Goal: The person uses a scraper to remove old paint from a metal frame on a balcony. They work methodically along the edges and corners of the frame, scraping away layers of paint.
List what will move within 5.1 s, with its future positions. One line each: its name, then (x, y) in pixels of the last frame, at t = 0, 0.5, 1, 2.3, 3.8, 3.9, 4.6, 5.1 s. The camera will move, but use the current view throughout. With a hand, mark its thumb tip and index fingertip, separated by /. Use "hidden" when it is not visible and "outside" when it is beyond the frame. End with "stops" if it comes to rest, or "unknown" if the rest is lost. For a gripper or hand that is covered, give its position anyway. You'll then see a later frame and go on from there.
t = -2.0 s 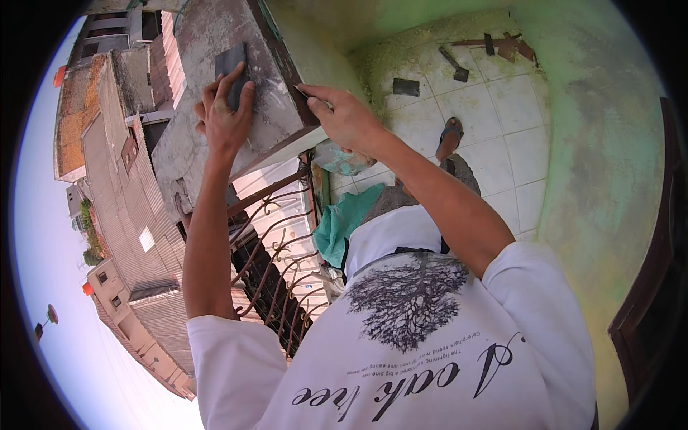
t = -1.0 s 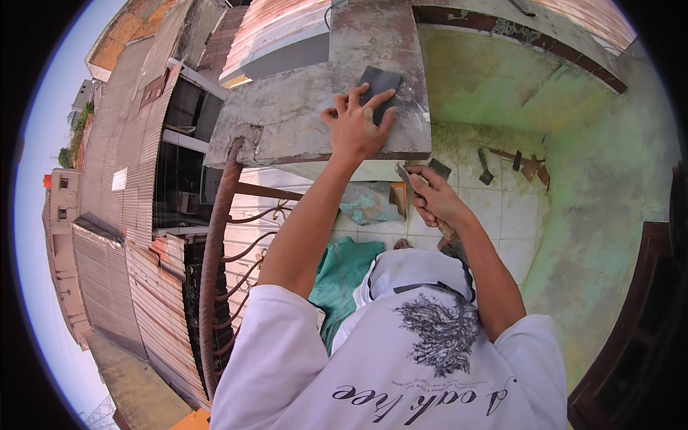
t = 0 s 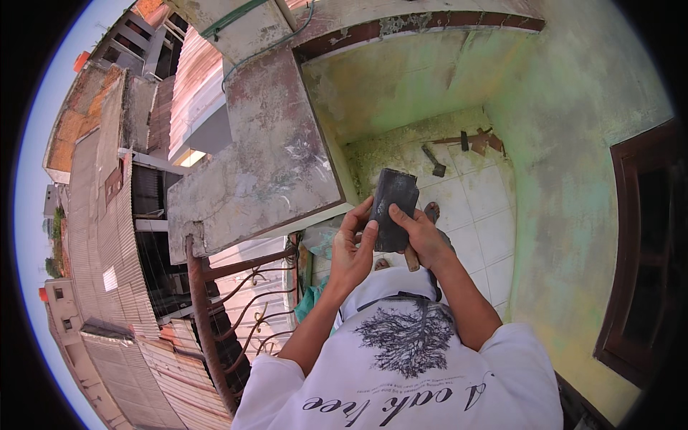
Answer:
dark gray sandpaper sheet: (392, 210) (388, 156) (294, 128) (259, 95) stops
wooden-handled metal scraper: (410, 255) (438, 193) (382, 99) (345, 68) (340, 65) (342, 63) (335, 61) (324, 64)
left hand: (371, 220)/(368, 199) (360, 147)/(382, 152) (294, 124)/(282, 128) (264, 104)/(255, 87) (272, 98)/(255, 87) stops
right hand: (393, 202)/(379, 213) (389, 154)/(379, 165) (373, 99)/(365, 91) (336, 65)/(332, 70) (327, 61)/(328, 69) (330, 60)/(331, 68) (324, 58)/(324, 68) (316, 59)/(314, 69)

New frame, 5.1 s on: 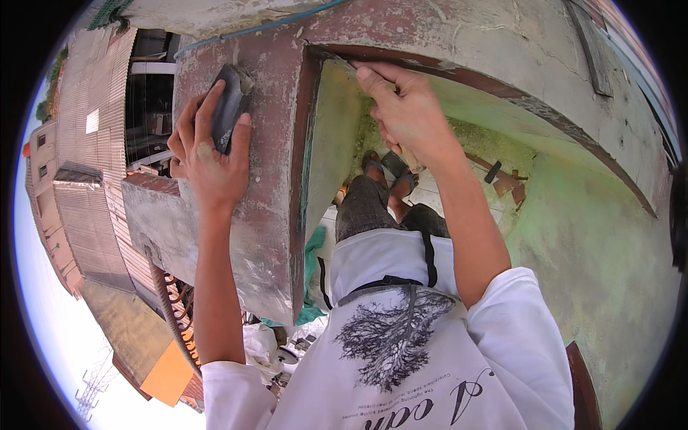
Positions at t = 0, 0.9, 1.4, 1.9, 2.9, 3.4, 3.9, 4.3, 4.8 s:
wooden-handled metal scraper: (371, 80) (329, 101) (328, 107) (351, 100) (384, 106) (369, 87) (373, 87) (387, 95) (396, 101)
right hand: (358, 73)/(351, 73) (316, 86)/(313, 71) (315, 100)/(314, 84) (335, 83)/(321, 67) (364, 86)/(364, 76) (349, 77)/(349, 71) (360, 81)/(360, 77) (365, 82)/(365, 71) (372, 82)/(369, 67)

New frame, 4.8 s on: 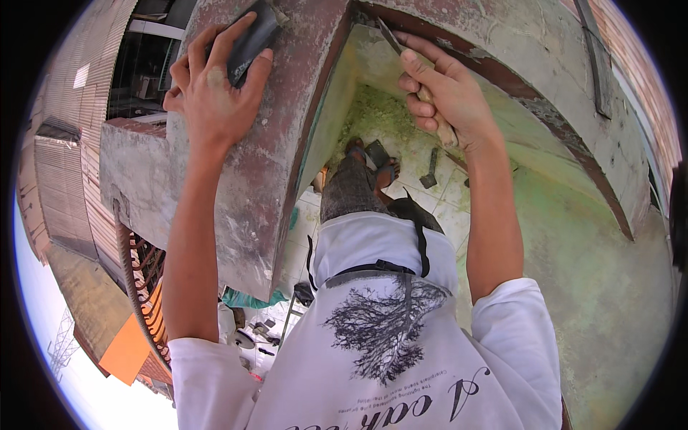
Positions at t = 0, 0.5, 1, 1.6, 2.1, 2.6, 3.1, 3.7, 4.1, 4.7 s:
dark gray sandpaper sheet: (253, 41) (252, 45) (252, 45) (262, 52) stops
wooden-handled metal scraper: (418, 77) (424, 72) (444, 76) (437, 95) (418, 66) (427, 84) (446, 70) (407, 48) (450, 70) (440, 53)
left hand: (265, 59)/(253, 22) (260, 62)/(247, 26) (263, 64)/(244, 27) (446, 167)/(410, 82) (478, 97)/(395, 48) (437, 84)/(404, 52) (455, 75)/(424, 50) (445, 68)/(424, 46) (457, 79)/(434, 59) (450, 64)/(432, 43)
right hand: (402, 53)/(396, 42) (420, 49)/(412, 48) (430, 50)/(421, 53) (433, 62)/(423, 61) (417, 56)/(404, 59) (448, 54)/(414, 56) outside outside outside outside

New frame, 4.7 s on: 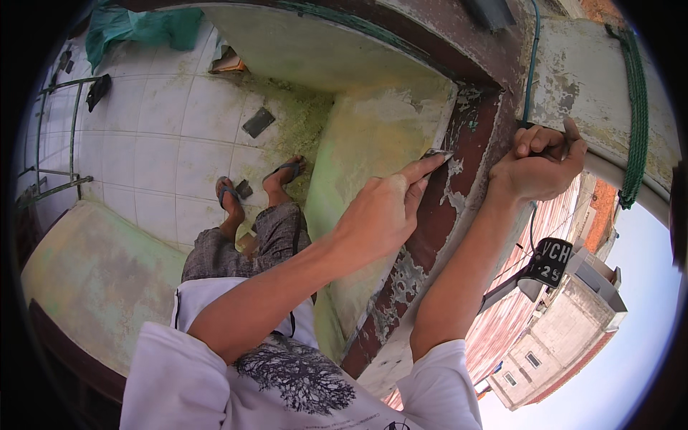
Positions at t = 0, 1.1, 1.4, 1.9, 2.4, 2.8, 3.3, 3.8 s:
wooden-handled metal scraper: (429, 164) (434, 155) (433, 164) (437, 165) (442, 169) (441, 160) (446, 134) (453, 123)
left hand: (423, 175)/(434, 157) (426, 175)/(438, 149) (423, 174)/(438, 149) (426, 178)/(440, 154) (427, 204)/(443, 177) (423, 187)/(439, 164) (435, 166)/(447, 142) (438, 161)/(452, 140)
right hand: (582, 145)/(558, 111) (569, 125)/(536, 106) (573, 128)/(543, 113) stops

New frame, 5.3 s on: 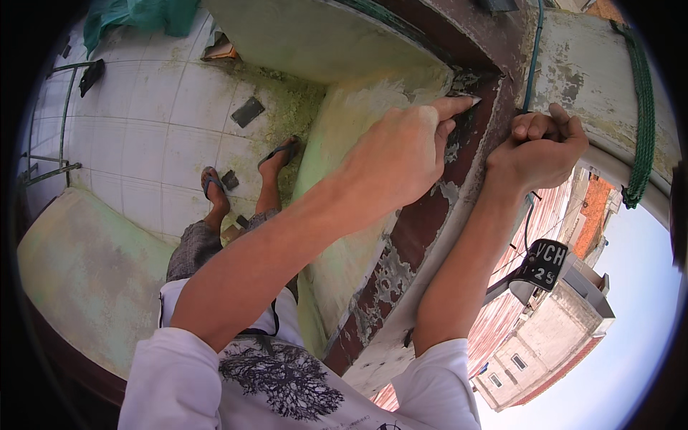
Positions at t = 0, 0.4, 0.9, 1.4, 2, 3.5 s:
wooden-handled metal scraper: (458, 105) (435, 166) (450, 133) (449, 127) (447, 137) (432, 189)
left hand: (439, 141)/(453, 121) (423, 180)/(442, 154) (431, 166)/(444, 148) (428, 157)/(448, 134) (425, 173)/(445, 146) (409, 217)/(428, 190)

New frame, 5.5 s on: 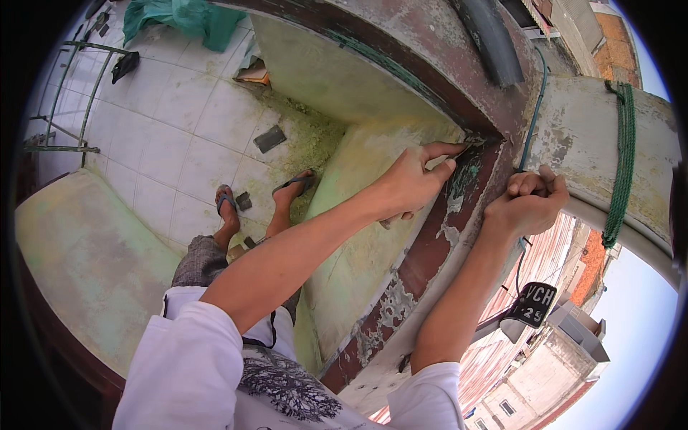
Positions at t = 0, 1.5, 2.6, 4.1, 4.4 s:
wooden-handled metal scraper: (439, 162) (457, 163) (446, 170) (456, 153) (465, 151)
left hand: (446, 181)/(452, 164) (451, 172)/(459, 154) (450, 180)/(460, 160) (460, 164)/(466, 144) (460, 166)/(467, 147)

